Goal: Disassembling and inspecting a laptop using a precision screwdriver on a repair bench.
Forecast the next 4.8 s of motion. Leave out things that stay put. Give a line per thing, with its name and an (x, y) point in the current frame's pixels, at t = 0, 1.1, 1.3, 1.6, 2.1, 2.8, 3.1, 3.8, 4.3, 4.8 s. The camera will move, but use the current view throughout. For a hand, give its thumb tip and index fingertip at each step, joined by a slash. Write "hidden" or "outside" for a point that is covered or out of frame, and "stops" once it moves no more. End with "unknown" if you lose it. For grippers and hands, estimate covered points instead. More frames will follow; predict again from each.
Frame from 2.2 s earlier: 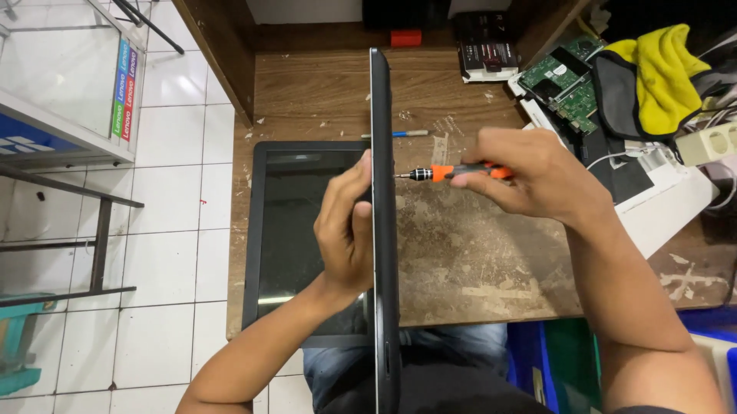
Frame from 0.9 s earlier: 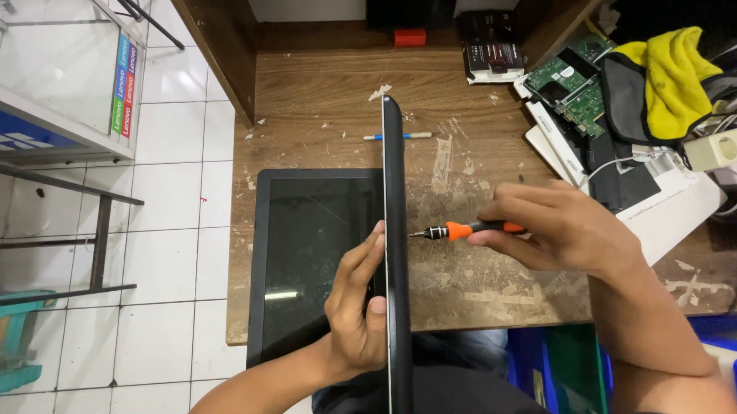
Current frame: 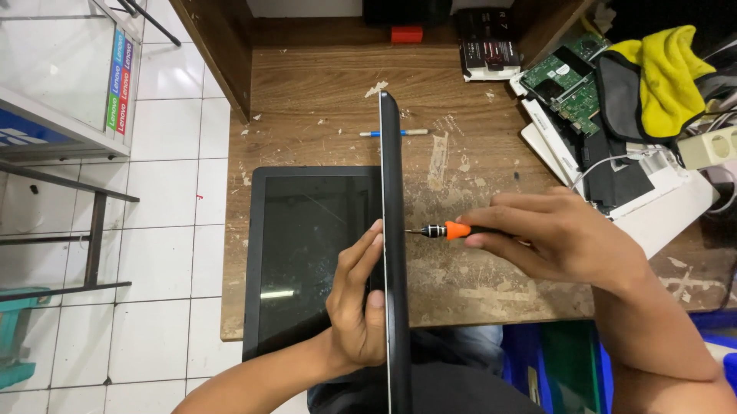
black laptop: (388, 265) (387, 260) (388, 252) (385, 249) (383, 247) (384, 241) (384, 237) stops
orange and black precision screwdriver: (472, 231) (470, 122) (463, 115) (462, 115) (456, 111) (459, 112) (455, 110) stops
left hand: (373, 291)/(379, 240) (353, 136)/(360, 91) (371, 99)/(404, 93) (371, 97)/(397, 103) (368, 100)/(394, 104) (377, 112)/(402, 108) (379, 107)/(404, 110) (376, 108)/(404, 111) (376, 121)/(402, 108) (373, 104)/(400, 116)
right hand: (472, 247)/(463, 221) (459, 124)/(458, 113) (452, 117)/(449, 106) (450, 117)/(446, 107) (450, 113)/(450, 102) (443, 128)/(467, 103) (457, 91)/(500, 114) (457, 114)/(463, 114) (454, 102)/(493, 125) (437, 134)/(450, 105)

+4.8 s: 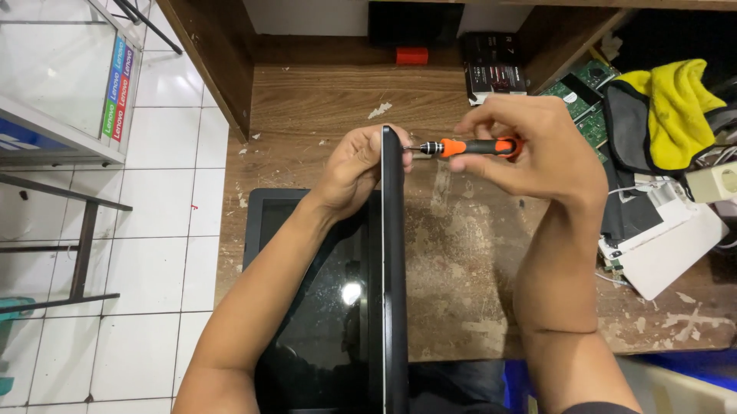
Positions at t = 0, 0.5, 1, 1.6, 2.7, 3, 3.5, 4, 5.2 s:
left hand: (381, 138)/(409, 149) (380, 142)/(411, 149) (380, 132)/(407, 141) (379, 142)/(406, 143) (383, 144)/(411, 147) (380, 147)/(408, 146) (378, 149)/(409, 152) (369, 152)/(408, 149) (380, 143)/(412, 158)
right hand: (448, 170)/(463, 139) (458, 154)/(483, 141) (459, 143)/(476, 154) (443, 155)/(467, 145) (467, 133)/(502, 157) (453, 164)/(479, 150) (460, 152)/(474, 146) (453, 165)/(458, 162) (448, 152)/(451, 152)

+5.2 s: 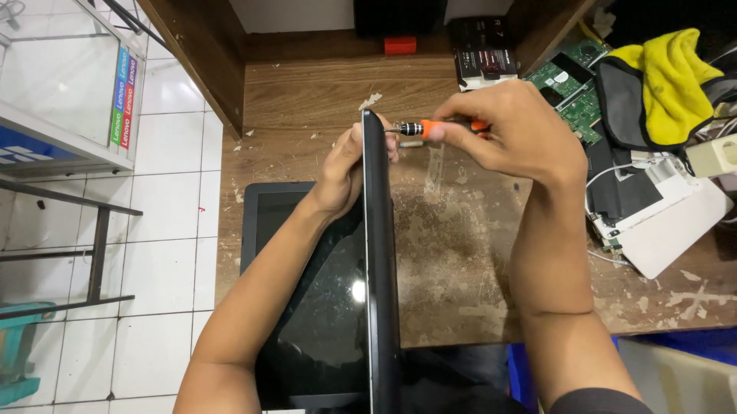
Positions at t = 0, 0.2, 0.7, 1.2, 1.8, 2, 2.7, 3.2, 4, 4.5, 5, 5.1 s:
black laptop: (375, 262) (375, 261) (373, 285) (339, 257) (322, 196) (331, 187) (323, 178) (319, 170) (315, 174) (316, 181) stops
orange and black precision screwdriver: (443, 129) (473, 107) (407, 144) (425, 140) (458, 144) (469, 149) (461, 154) (441, 140) (447, 149) (464, 144) (445, 159) (437, 161)
left hand: (358, 127)/(394, 141) (359, 162)/(368, 120) outside (308, 397)/(297, 388) (206, 290)/(209, 265) (201, 277)/(206, 250) (149, 241)/(187, 231) (174, 192)/(202, 203) (189, 177)/(201, 205) (201, 176)/(219, 211) (216, 177)/(218, 215) (221, 177)/(218, 215)
right hand: (427, 132)/(432, 133) (448, 127)/(462, 121) (393, 152)/(381, 152) (410, 148)/(399, 132) (445, 140)/(440, 125) (454, 144)/(451, 127) (446, 153)/(439, 139) (429, 141)/(440, 165) (433, 152)/(438, 139) (453, 147)/(458, 137) (429, 159)/(432, 151) (423, 162)/(428, 148)

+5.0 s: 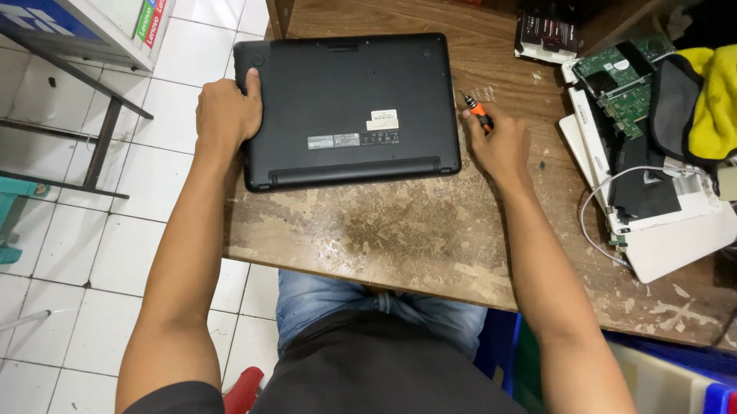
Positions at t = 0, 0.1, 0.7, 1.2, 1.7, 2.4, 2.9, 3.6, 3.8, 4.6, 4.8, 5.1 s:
black laptop: (348, 112) (349, 112) (348, 119) (349, 114) (363, 126) stops
orange and black precision screwdriver: (481, 116) (474, 115) (462, 100) (462, 101) (463, 118) (248, 189) (253, 184) (276, 178) (261, 186) (289, 196) (382, 165) (480, 129)
left hand: (251, 70)/(242, 113) (256, 72)/(242, 114) (257, 89)/(241, 117) (262, 138)/(246, 122) (260, 198)/(254, 178) (263, 204)/(230, 177) (258, 200)/(246, 189) (262, 199)/(240, 180) (262, 200)/(234, 179) (261, 201)/(265, 197) (235, 191)/(244, 177) (245, 189)/(252, 172)
right hand: (466, 112)/(471, 106) (460, 112)/(468, 101) (452, 102)/(453, 89) (447, 100)/(453, 106) (455, 121)/(467, 115) (275, 193)/(272, 186) (280, 192)/(274, 184) (297, 185)/(288, 179) (284, 192)/(276, 186) (303, 209)/(299, 203) (394, 176)/(391, 168) (496, 143)/(493, 124)

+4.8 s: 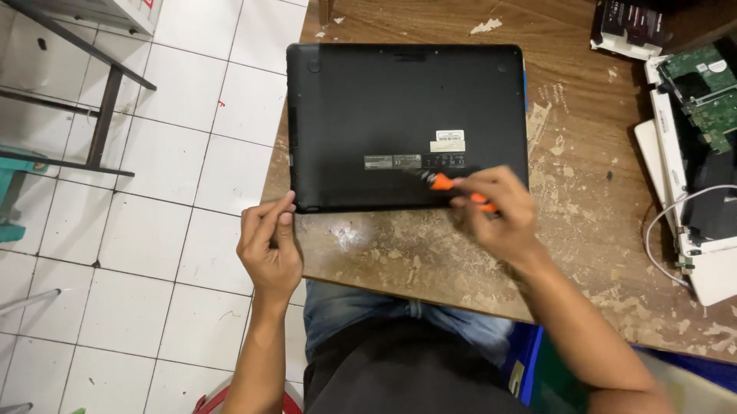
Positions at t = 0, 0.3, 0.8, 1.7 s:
orange and black precision screwdriver: (458, 190) (571, 151) (565, 156) (566, 167)
left hand: (284, 209)/(293, 193) (294, 206)/(301, 185) (305, 201)/(309, 187) (313, 204)/(312, 197)
right hand: (457, 193)/(456, 185) (575, 160)/(574, 138) (550, 168)/(557, 146) outside

